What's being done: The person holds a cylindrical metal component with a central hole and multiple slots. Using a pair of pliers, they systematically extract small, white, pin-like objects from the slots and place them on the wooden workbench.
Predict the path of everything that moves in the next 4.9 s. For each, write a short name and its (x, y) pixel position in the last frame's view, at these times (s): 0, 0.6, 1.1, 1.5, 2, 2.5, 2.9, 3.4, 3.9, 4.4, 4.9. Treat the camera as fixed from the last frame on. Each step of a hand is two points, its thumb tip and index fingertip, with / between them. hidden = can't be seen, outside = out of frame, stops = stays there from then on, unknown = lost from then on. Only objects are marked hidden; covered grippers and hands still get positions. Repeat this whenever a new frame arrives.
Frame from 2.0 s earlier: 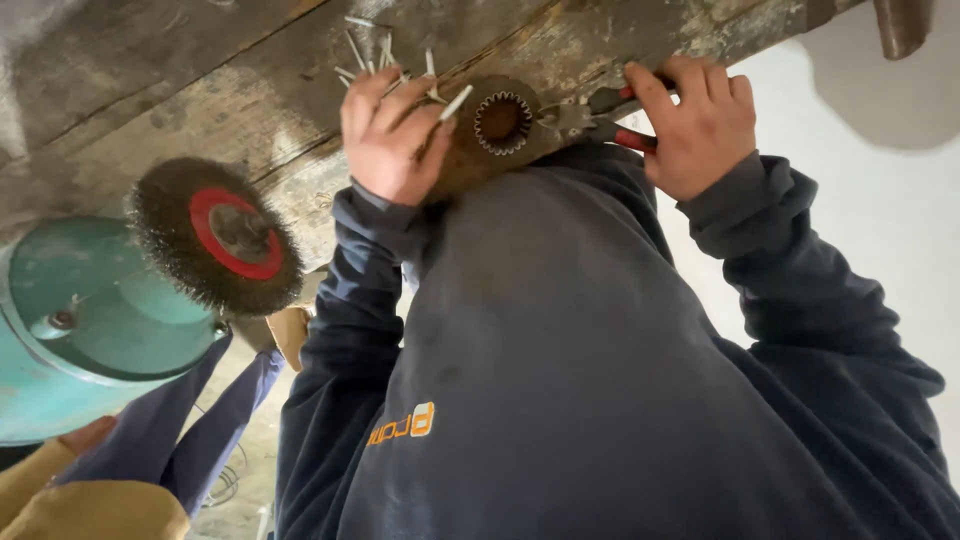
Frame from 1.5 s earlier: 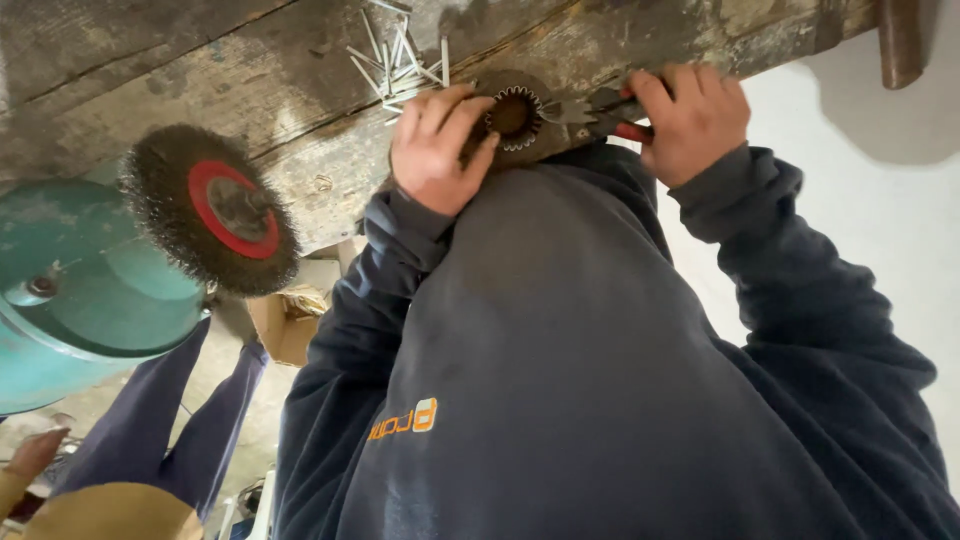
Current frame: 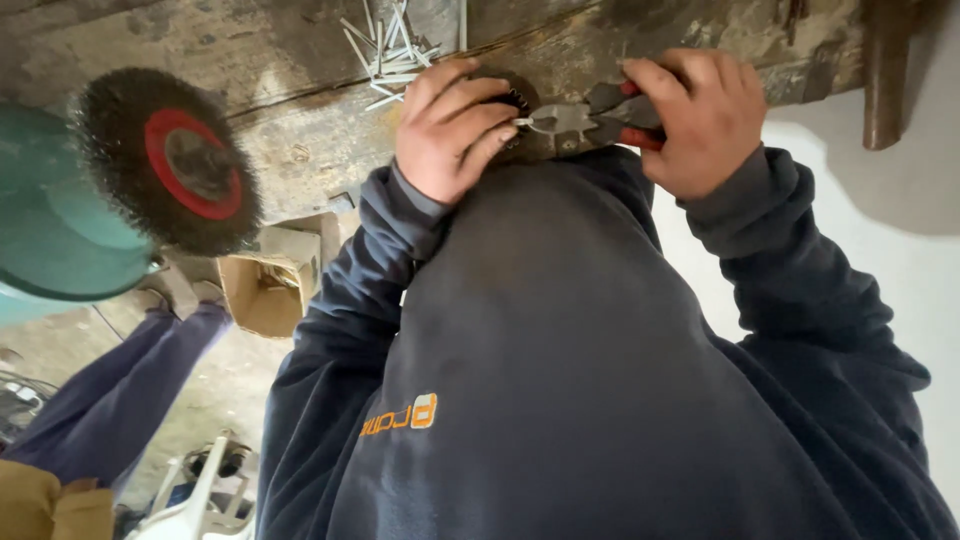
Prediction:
red and black handled pliers: (603, 116) (577, 94) (566, 84) (554, 83) (527, 74) (545, 88) (540, 93) (546, 82) (538, 78) (537, 84) (533, 91)
slotted cylindrical metal stator: (504, 114) (482, 119) (460, 115) (450, 121) (442, 124) (448, 133) (448, 130) (447, 132) (443, 134) (448, 137) (437, 140)
white insulation strip: (521, 121) (416, 72) (416, 72) hidden hidden hidden hidden hidden hidden hidden hidden
white insulation strip: hidden hidden (496, 99) (429, 102) hidden hidden hidden hidden hidden hidden hidden
white insulation strip: hidden hidden hidden hidden hidden hidden (478, 112) (434, 108) hidden hidden hidden
left hand: (506, 131)/(504, 104) (443, 113)/(430, 80) (451, 124)/(442, 87) (435, 113)/(421, 90) (474, 167)/(421, 67) (459, 179)/(443, 74) (466, 179)/(446, 75) (433, 123)/(421, 108) (427, 121)/(406, 88) (443, 130)/(433, 100) (456, 135)/(441, 102)
right hand: (644, 120)/(641, 75) (635, 90)/(613, 43) (634, 70)/(602, 49) (623, 77)/(579, 30) (609, 55)/(550, 16) (621, 68)/(572, 27) (614, 71)/(573, 33) (604, 75)/(567, 27) (618, 53)/(556, 14) (613, 44)/(559, 15) (588, 48)/(557, 22)

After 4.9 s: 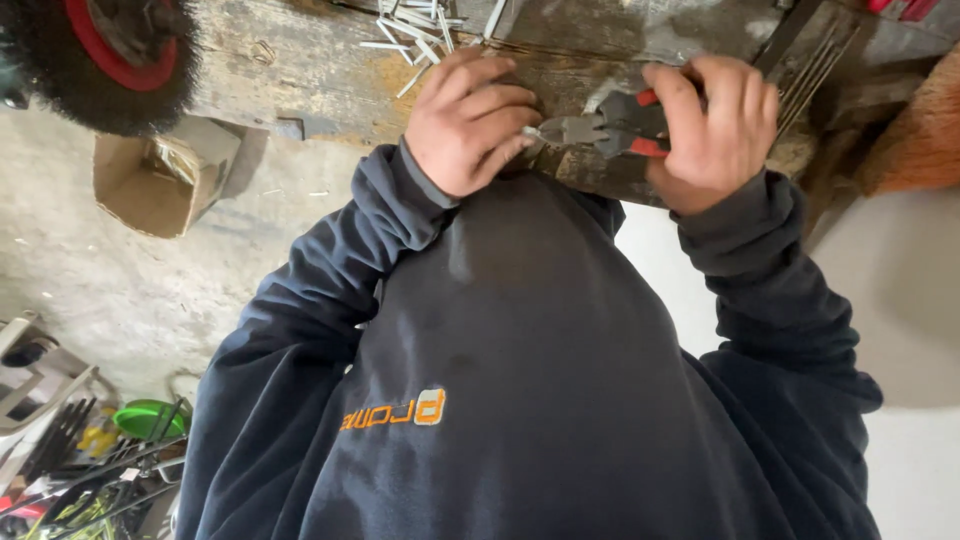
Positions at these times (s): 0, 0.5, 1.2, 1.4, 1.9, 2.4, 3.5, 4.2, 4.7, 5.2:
red and black handled pliers: (610, 126) (601, 103) (596, 123) (595, 125) (595, 122) (613, 132) (616, 100) (623, 108) (629, 95) (606, 92)
white insulation strip: (531, 132) (462, 62) (462, 62) (462, 62) (462, 62) hidden hidden hidden hidden hidden
white insulation strip: hidden hidden hidden hidden hidden hidden hidden (544, 116) (481, 93) (476, 79)
left hand: (523, 137)/(527, 101) (527, 174)/(512, 63) (492, 177)/(554, 74) (493, 177)/(551, 74) (495, 178)/(552, 73) (517, 153)/(518, 121) (477, 106)/(474, 57) (502, 130)/(517, 63) (479, 119)/(479, 74) (499, 139)/(496, 68)
right hand: (672, 109)/(664, 77) (678, 83)/(648, 43) (660, 125)/(649, 78) (656, 124)/(647, 71) (665, 124)/(653, 71) (665, 125)/(664, 74) (696, 109)/(674, 52) (683, 106)/(671, 70) (688, 95)/(675, 46) (667, 75)/(655, 30)

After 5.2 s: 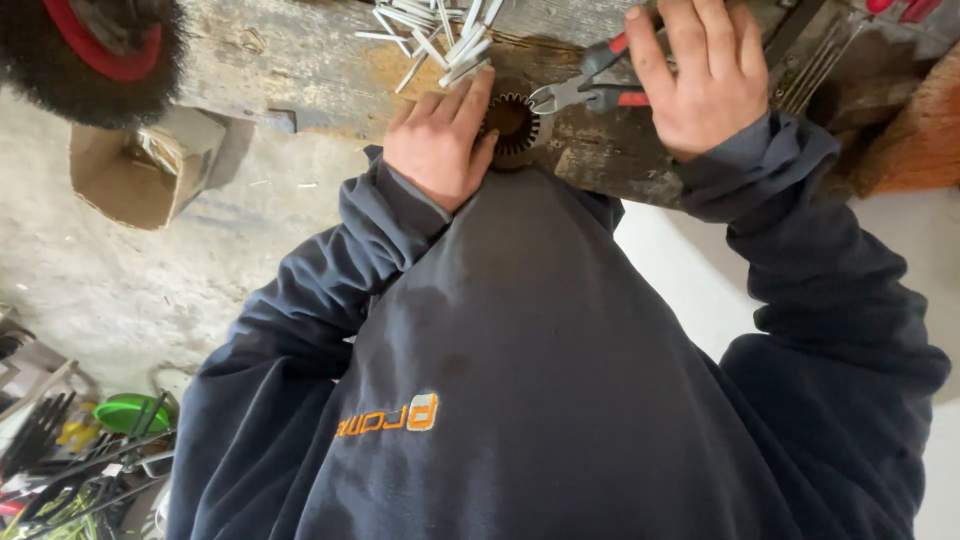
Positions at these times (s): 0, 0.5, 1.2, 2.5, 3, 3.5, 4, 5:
red and black handled pliers: (597, 83) (611, 120) (606, 100) (613, 86) (608, 91) (611, 86) (598, 86) (623, 104)
slotted cylindrical metal stator: (510, 125) (501, 125) (509, 125) (512, 126) (510, 124) (511, 131) (511, 134) (531, 135)
white insulation strip: hidden hidden hidden hidden hidden (497, 102) (461, 88) hidden
left hand: (491, 133)/(486, 61) (489, 111)/(520, 60) (472, 117)/(485, 57) (466, 103)/(465, 46) (496, 136)/(492, 59) (488, 124)/(486, 90) (503, 150)/(491, 67) (517, 132)/(517, 108)
right hand: (658, 63)/(644, 18) (670, 130)/(661, 89) (680, 94)/(656, 38) (690, 91)/(659, 33) (671, 87)/(641, 48) (688, 86)/(650, 34) (670, 56)/(632, 26) (670, 100)/(649, 48)

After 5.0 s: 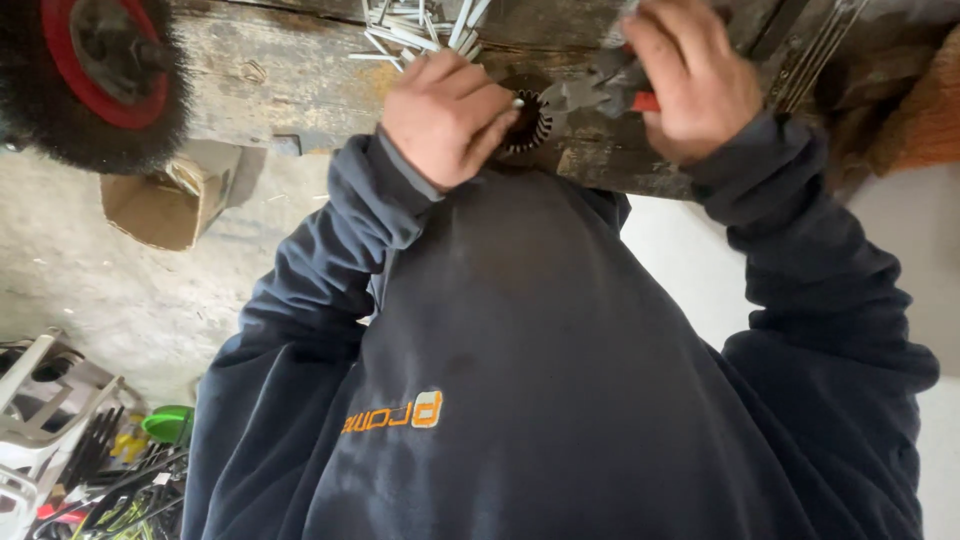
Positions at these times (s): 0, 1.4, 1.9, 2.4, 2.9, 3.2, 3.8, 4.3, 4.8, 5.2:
red and black handled pliers: (614, 85) (612, 68) (595, 65) (600, 80) (595, 47) (543, 36) outside (536, 33) (562, 59) outside
slotted cylindrical metal stator: (521, 121) (505, 129) (509, 129) (500, 135) (519, 131) (488, 127) (460, 130) (463, 115) (471, 123) (475, 126)
white insulation strip: hidden (492, 88) (478, 45) (478, 45) (478, 45) (478, 45) hidden hidden hidden hidden
white insulation strip: hidden hidden hidden (509, 132) (458, 107) hidden hidden hidden hidden hidden
white insulation strip: hidden hidden hidden hidden hidden hidden hidden hidden (470, 108) (467, 46)
left hand: (506, 119)/(505, 94) (491, 118)/(475, 80) (504, 150)/(491, 73) (511, 140)/(509, 91) (466, 135)/(442, 66) (500, 187)/(463, 84) (451, 184)/(451, 76) (487, 159)/(434, 55) (481, 161)/(452, 68) (492, 173)/(456, 66)
right hand: (661, 80)/(637, 26) (695, 45)/(649, 2) (668, 22)/(630, 17) (690, 24)/(645, 3) outside outside outside outside (605, 39)/(557, 7) outside

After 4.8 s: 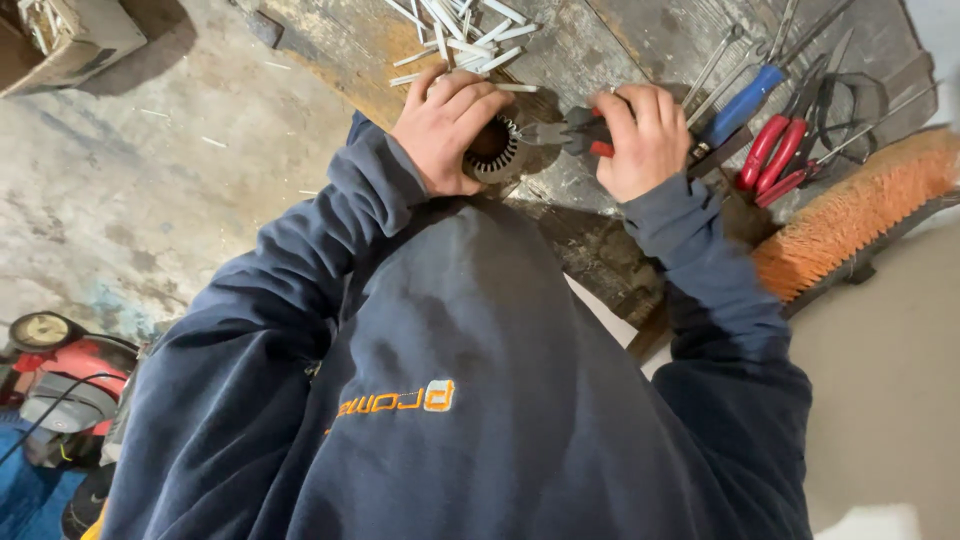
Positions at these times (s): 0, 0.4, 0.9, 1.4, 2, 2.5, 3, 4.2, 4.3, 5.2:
red and black handled pliers: (579, 133) (612, 90) (588, 114) (592, 134) (586, 142) (593, 117) (588, 125) (581, 119) (585, 123) (579, 129)
slotted cylindrical metal stator: (489, 144) (490, 148) (494, 148) (495, 153) (493, 153) (496, 149) (497, 149) (500, 153) (502, 155) (498, 163)
white insulation strip: (514, 132) (535, 83) (530, 105) (530, 105) (530, 105) hidden hidden hidden hidden hidden
white insulation strip: hidden hidden hidden hidden (523, 143) (534, 94) (550, 95) stops
left hand: (479, 179)/(506, 93) (482, 194)/(509, 93) (482, 188)/(504, 94) (477, 193)/(510, 102) (474, 194)/(510, 99) (479, 198)/(515, 85) (482, 194)/(516, 83) (489, 195)/(512, 98) (488, 198)/(516, 100) (473, 208)/(524, 116)
right hand: (612, 136)/(597, 96) (654, 104)/(651, 59) (641, 115)/(619, 65) (637, 141)/(616, 82) (608, 148)/(601, 111) (638, 125)/(630, 70) (632, 130)/(616, 76) (633, 111)/(606, 68) (630, 119)/(606, 78) (630, 121)/(600, 80)

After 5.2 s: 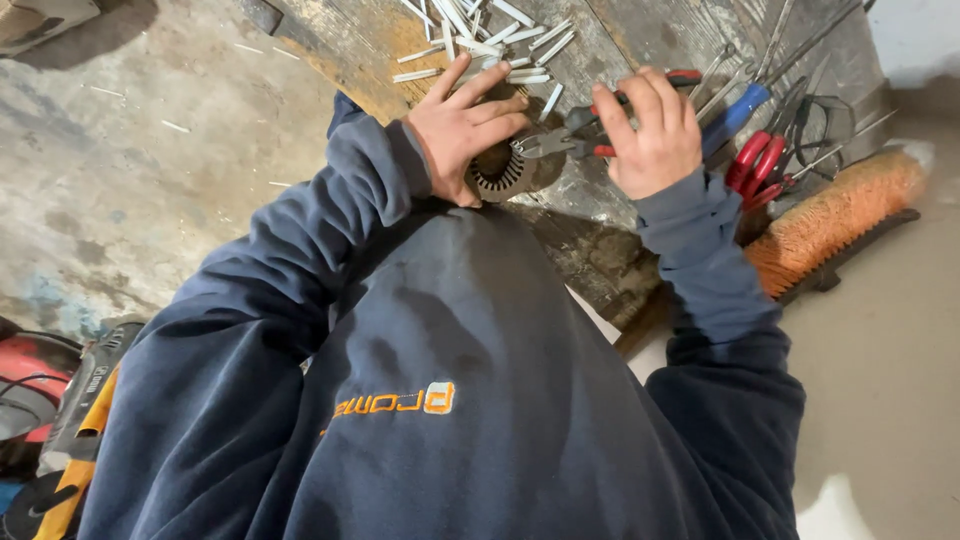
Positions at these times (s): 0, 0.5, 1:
red and black handled pliers: (579, 135) (614, 114) (578, 129)
right hand: (628, 132)/(604, 88) (652, 115)/(657, 74) (621, 120)/(601, 87)

